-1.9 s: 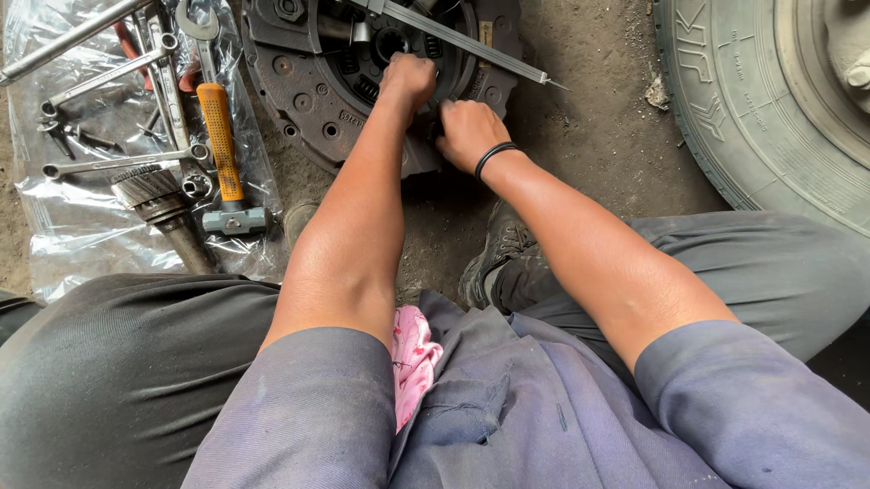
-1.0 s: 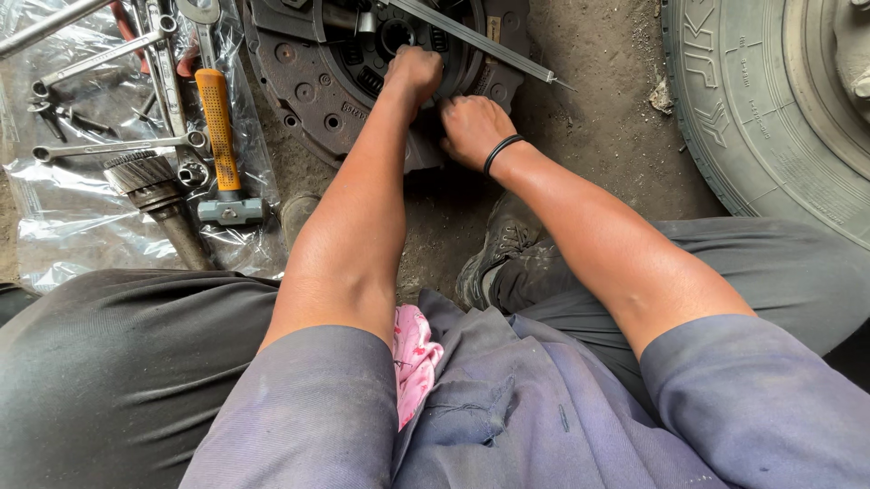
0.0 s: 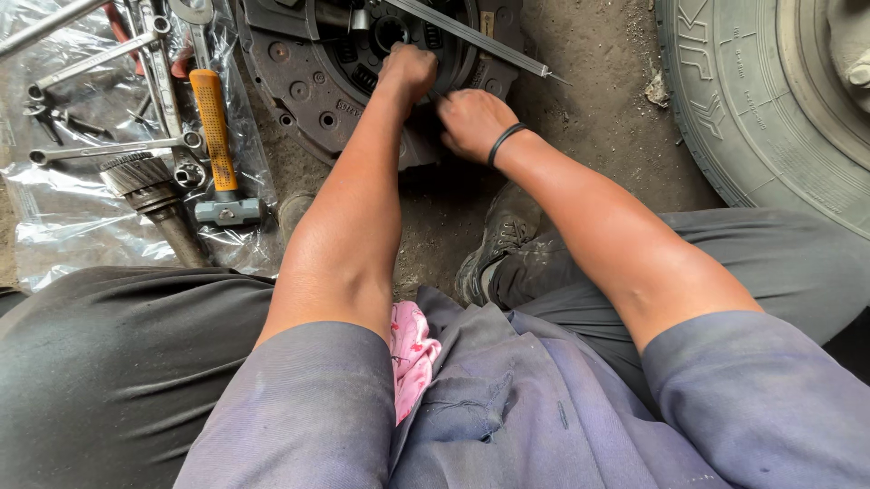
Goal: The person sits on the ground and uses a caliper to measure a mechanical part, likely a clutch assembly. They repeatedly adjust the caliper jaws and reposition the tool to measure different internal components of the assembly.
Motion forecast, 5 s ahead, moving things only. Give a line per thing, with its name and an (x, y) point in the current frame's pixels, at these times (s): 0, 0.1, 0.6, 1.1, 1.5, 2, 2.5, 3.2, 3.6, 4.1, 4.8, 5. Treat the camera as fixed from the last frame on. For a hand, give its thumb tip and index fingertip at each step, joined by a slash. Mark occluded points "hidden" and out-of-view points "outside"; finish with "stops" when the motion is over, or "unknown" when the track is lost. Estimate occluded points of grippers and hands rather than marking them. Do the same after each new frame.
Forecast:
steel vernier caliper: (432, 15) (432, 15) (432, 15) (432, 15) (432, 15) (432, 15) (432, 15) (441, 21) (438, 7) outside outside (639, 4)
left hand: (424, 54)/(400, 52) (424, 53)/(399, 49) (423, 54)/(398, 48) (424, 55)/(401, 48) (426, 55)/(402, 51) (423, 50)/(403, 48) (426, 50)/(402, 48) (395, 66)/(379, 55) (427, 148)/(341, 60) (431, 145)/(346, 60) (602, 131)/(596, 156) (639, 138)/(630, 165)
right hand: (445, 132)/(451, 116) (443, 135)/(454, 116) (432, 129)/(448, 106) (431, 130)/(450, 108) (429, 128)/(445, 111) (436, 137)/(455, 106) (436, 135)/(442, 111) (486, 64)/(503, 47) (487, 50)/(500, 27) (482, 31)/(489, 22) outside outside

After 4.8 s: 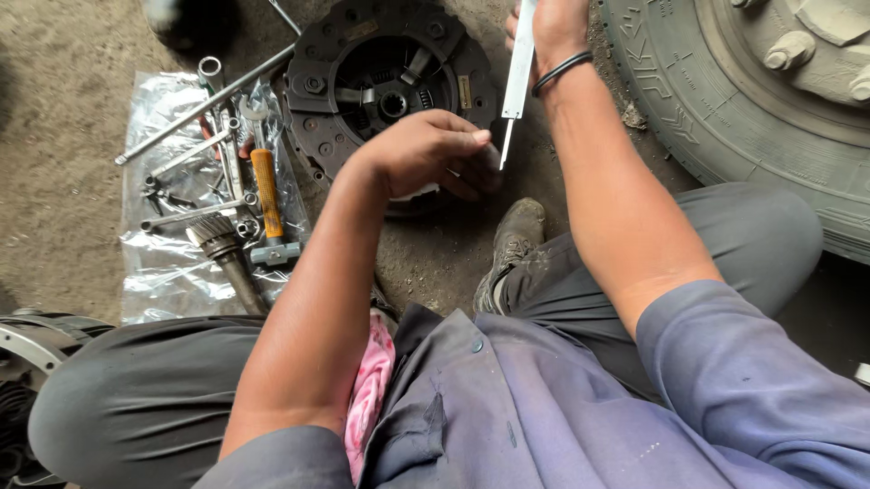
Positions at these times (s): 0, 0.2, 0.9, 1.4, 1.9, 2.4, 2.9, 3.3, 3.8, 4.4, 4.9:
steel vernier caliper: (525, 34) (531, 42) (522, 46) (513, 56) (516, 30) (456, 30) (434, 51) (423, 65) (411, 87) (409, 90) (409, 95)
left hand: (482, 135)/(492, 157) (503, 134)/(510, 158) (513, 117)/(510, 137) (521, 115)/(524, 121) (381, 147)/(381, 136) (412, 182)/(364, 128) stops
right hand: outside/(532, 2) outside/(535, 8) (528, 22)/(525, 32) (512, 33)/(510, 43) outside/(522, 18) (454, 3)/(456, 27) (409, 40)/(420, 60) (400, 58)/(413, 74) (399, 63)/(417, 87) stops

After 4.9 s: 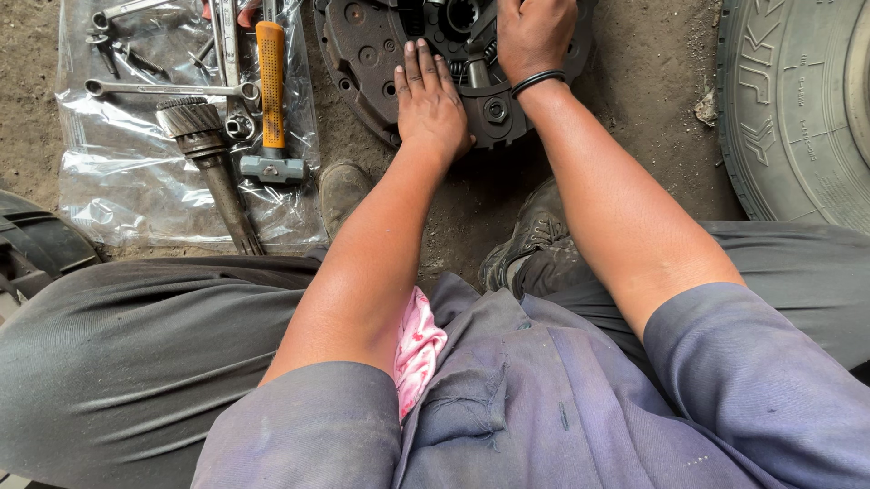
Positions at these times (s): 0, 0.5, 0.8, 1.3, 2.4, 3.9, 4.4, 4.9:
steel vernier caliper: (488, 20) (487, 19) (484, 20) (485, 18) (486, 17) hidden (570, 9) (541, 26)
left hand: (469, 133)/(434, 52) (468, 131)/(433, 51) (468, 131)/(433, 51) (468, 129)/(432, 51) (466, 125)/(432, 48) (471, 136)/(436, 52) (447, 89)/(364, 45) (411, 67)/(305, 55)

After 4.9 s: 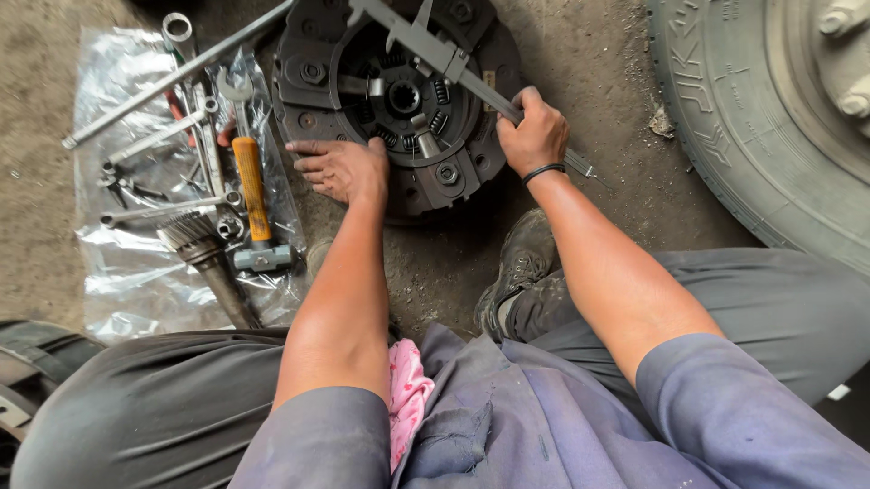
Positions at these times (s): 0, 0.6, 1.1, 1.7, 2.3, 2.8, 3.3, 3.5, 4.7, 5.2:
steel vernier caliper: (476, 86) (486, 72) (486, 69) (472, 74) (494, 36) (471, 52) (453, 66) (446, 70) (441, 79) (434, 78)
left hand: (375, 138)/(282, 147) (349, 117)/(255, 66) (341, 34)/outside (493, 158)/(452, 136) (491, 175)/(453, 142) (459, 201)/(432, 156) (443, 188)/(392, 128) (441, 185)/(389, 129) stops
right hand: (503, 111)/(517, 108) (500, 95)/(514, 95) (503, 93)/(517, 94) (489, 99)/(503, 95) (507, 21)/(505, 56) unknown

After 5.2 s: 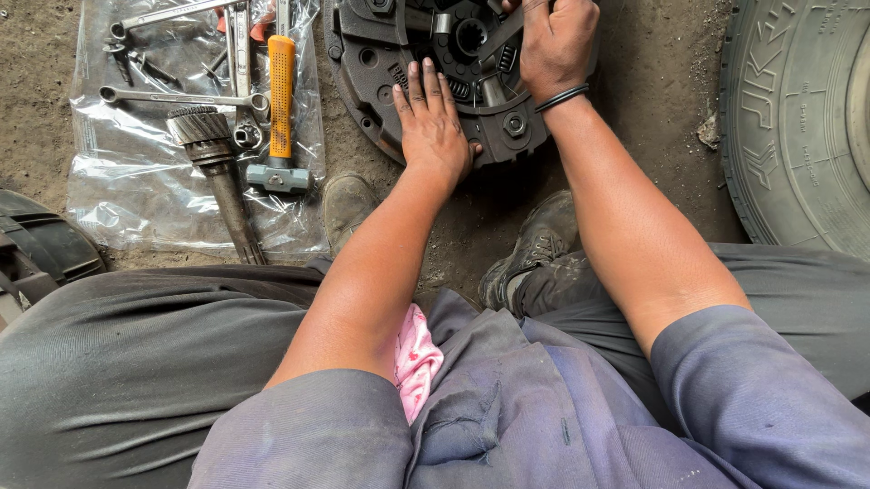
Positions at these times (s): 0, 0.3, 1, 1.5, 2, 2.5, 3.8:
steel vernier caliper: (514, 22) (517, 19) (512, 22) (512, 20) (519, 15) (530, 15) (528, 19)
right hand: outside/(510, 2) outside outside/(508, 6) outside/(520, 18) outside outside outside/(538, 12)

